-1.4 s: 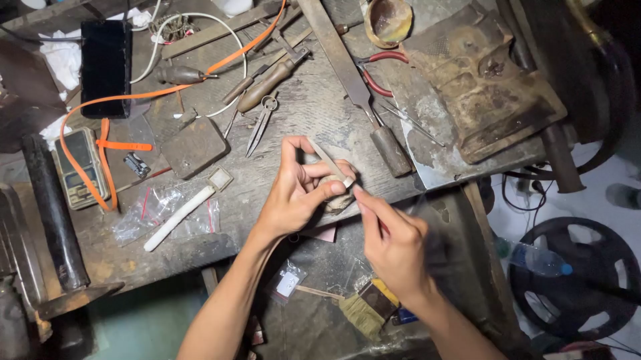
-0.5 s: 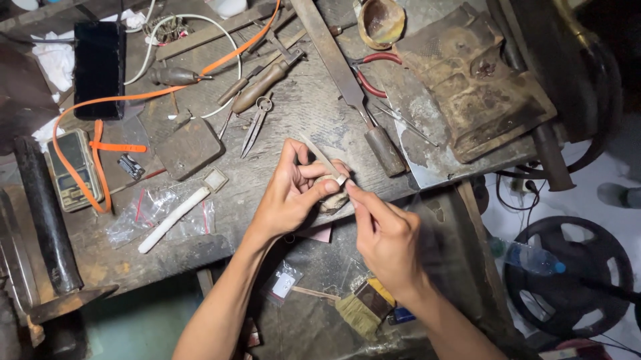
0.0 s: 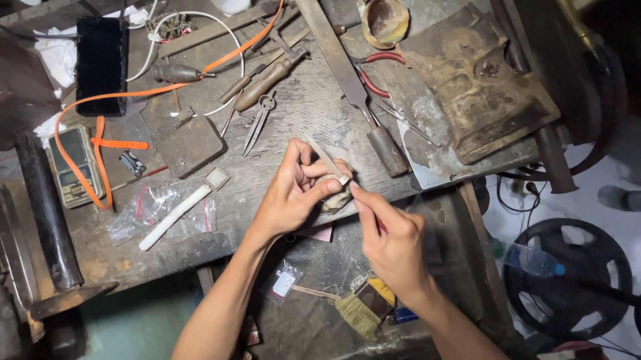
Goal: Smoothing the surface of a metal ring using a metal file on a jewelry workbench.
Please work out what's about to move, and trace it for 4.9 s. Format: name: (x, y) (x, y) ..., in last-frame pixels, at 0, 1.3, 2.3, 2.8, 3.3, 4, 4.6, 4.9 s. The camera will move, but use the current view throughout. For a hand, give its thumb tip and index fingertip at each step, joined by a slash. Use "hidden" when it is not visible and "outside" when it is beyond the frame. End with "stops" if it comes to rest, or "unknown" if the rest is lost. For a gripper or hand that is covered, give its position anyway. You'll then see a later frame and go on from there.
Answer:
thin needle file with red handle: (347, 183) (351, 194) (348, 187) (350, 192) (354, 193) (381, 232) (354, 195) (382, 238)
right hand: (360, 202)/(353, 189) (361, 216)/(355, 194) (357, 210)/(349, 189) (357, 210)/(350, 192) (361, 214)/(358, 191) (392, 256)/(381, 237) (364, 216)/(356, 193) (396, 260)/(386, 230)

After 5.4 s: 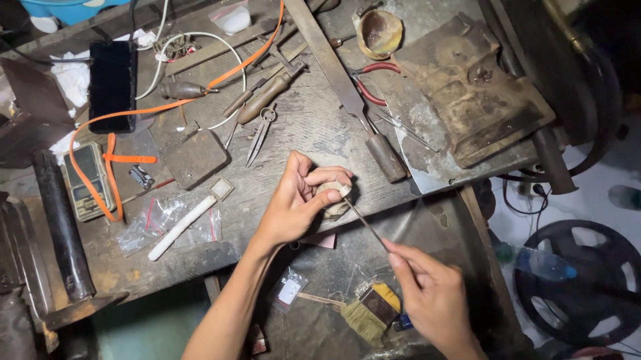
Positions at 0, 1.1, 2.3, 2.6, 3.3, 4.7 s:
thin needle file with red handle: (380, 240) (357, 206) (380, 239) (352, 207) (374, 230) (366, 218)
right hand: (391, 263)/(384, 245) (364, 218)/(357, 202) (395, 269)/(380, 249) (365, 228)/(355, 212) (384, 250)/(373, 237) (375, 245)/(370, 225)

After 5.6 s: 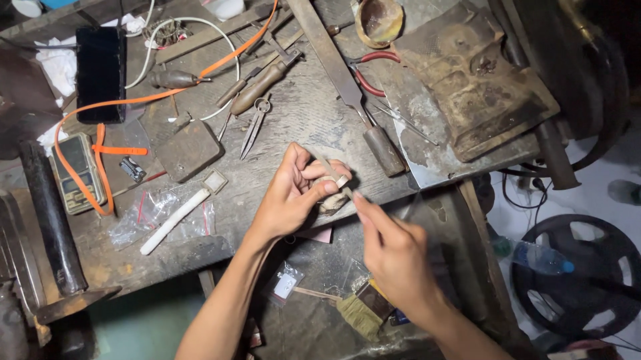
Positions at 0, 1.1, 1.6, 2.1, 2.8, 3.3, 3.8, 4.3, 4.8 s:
thin needle file with red handle: (356, 198) (364, 214) (372, 230) (377, 238) (354, 194) (350, 193) (355, 202) (360, 212) (363, 216)
right hand: (364, 217)/(357, 196) (373, 238)/(362, 218) (382, 253)/(371, 233) (388, 262)/(377, 245) (358, 208)/(353, 192) (356, 208)/(351, 194) (361, 219)/(355, 201) (366, 232)/(360, 209) (372, 241)/(362, 221)

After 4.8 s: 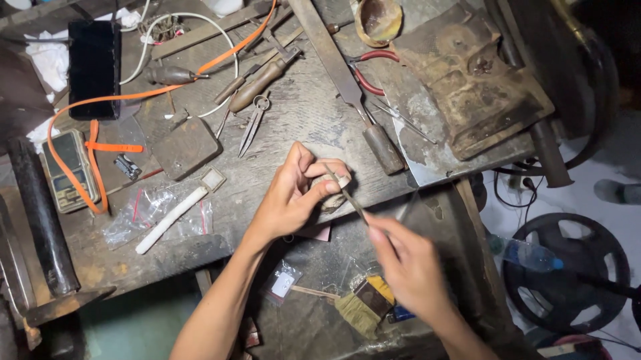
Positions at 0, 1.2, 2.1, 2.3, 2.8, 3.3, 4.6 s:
thin needle file with red handle: (362, 213) (344, 188) (343, 189) (374, 236) (361, 211) (348, 191) (351, 184)
right hand: (371, 237)/(361, 218) (352, 212)/(349, 187) (356, 222)/(347, 194) (388, 264)/(377, 239) (374, 244)/(360, 214) (358, 212)/(351, 191) (361, 204)/(357, 182)

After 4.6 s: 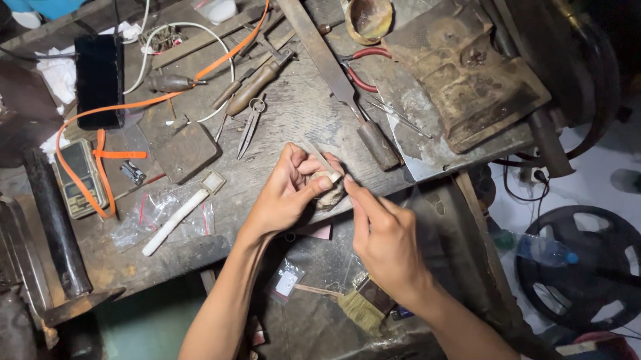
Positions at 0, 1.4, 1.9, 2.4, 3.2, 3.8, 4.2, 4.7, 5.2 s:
thin needle file with red handle: (344, 181) (345, 195) (370, 223) (366, 219) (359, 211) (358, 206) (366, 217) (359, 204) (352, 197)
right hand: (354, 201)/(349, 178) (360, 215)/(350, 197) (382, 247)/(372, 225) (379, 243)/(368, 221) (371, 236)/(364, 214) (371, 227)/(361, 206) (382, 241)/(372, 221) (372, 229)/(364, 209) (366, 216)/(356, 196)

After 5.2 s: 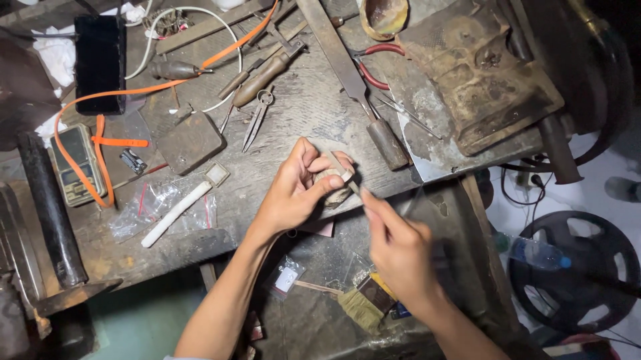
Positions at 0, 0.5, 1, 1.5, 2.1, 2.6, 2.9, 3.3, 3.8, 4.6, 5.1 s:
small silver ring: (347, 176) (346, 176) (341, 174) (304, 206) (304, 206) (304, 206) (304, 206) (306, 207) (305, 212) (318, 196) (320, 197)
thin needle file with red handle: (360, 194) (355, 182) (399, 210) (354, 174) stops
large flat file with wooden handle: (349, 73) (349, 73) (349, 73) (349, 73) (349, 73) (349, 73) (349, 73) (349, 73) (339, 62) (400, 234) (378, 276)
left hand: (340, 177)/(310, 171) (343, 176)/(317, 164) (335, 176)/(306, 170) (296, 209)/(291, 204) (377, 294)/(371, 281) (290, 276)/(330, 238) (302, 257)/(298, 245) (310, 214)/(304, 213) (309, 222)/(310, 216) (327, 207)/(320, 192) (325, 206)/(315, 186)
right hand: (372, 214)/(364, 194) (365, 200)/(355, 187) (413, 234)/(407, 210) (380, 207)/(383, 188) (379, 263)/(320, 266) (332, 311)/(313, 272) (373, 252)/(374, 242) (370, 161)/(374, 139) (342, 80)/(337, 37) (403, 293)/(421, 248) (399, 320)/(391, 294)

